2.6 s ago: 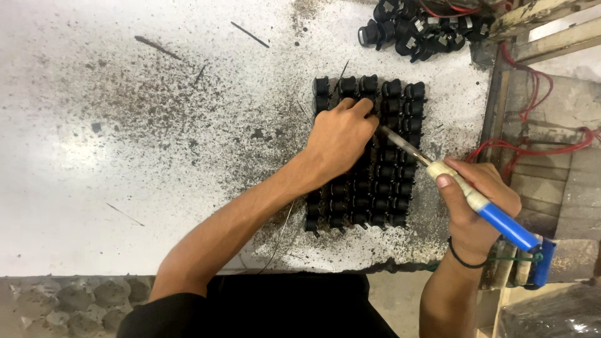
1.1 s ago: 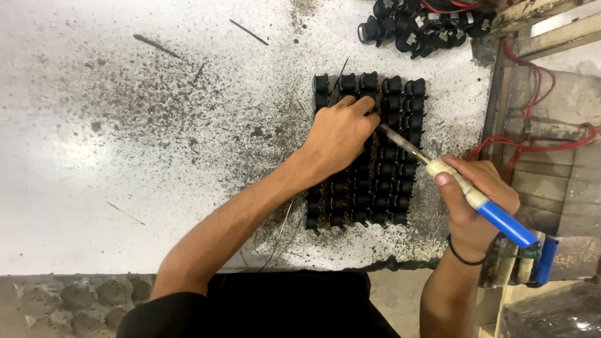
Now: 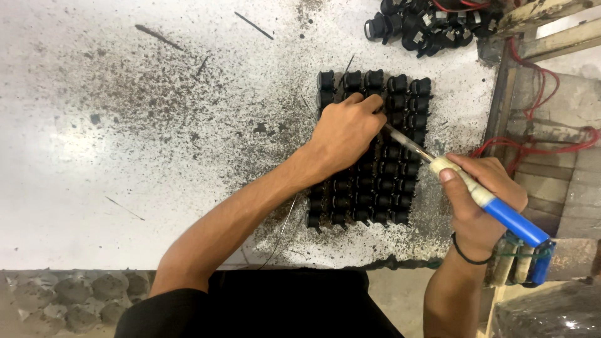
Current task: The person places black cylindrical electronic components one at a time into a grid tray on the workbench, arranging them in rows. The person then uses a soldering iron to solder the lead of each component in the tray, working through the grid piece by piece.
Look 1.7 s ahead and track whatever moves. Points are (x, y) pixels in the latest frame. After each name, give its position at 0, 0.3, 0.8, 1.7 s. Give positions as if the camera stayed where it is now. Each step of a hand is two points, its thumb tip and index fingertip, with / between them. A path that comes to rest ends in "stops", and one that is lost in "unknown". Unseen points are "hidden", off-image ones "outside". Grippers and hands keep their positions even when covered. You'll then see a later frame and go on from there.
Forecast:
left hand: (362, 130)/(370, 124) (359, 126)/(368, 119) (356, 127)/(366, 118) (362, 116)/(368, 108)
right hand: (444, 170)/(453, 158) (445, 165)/(454, 155) (442, 163)/(452, 153) (454, 162)/(457, 150)

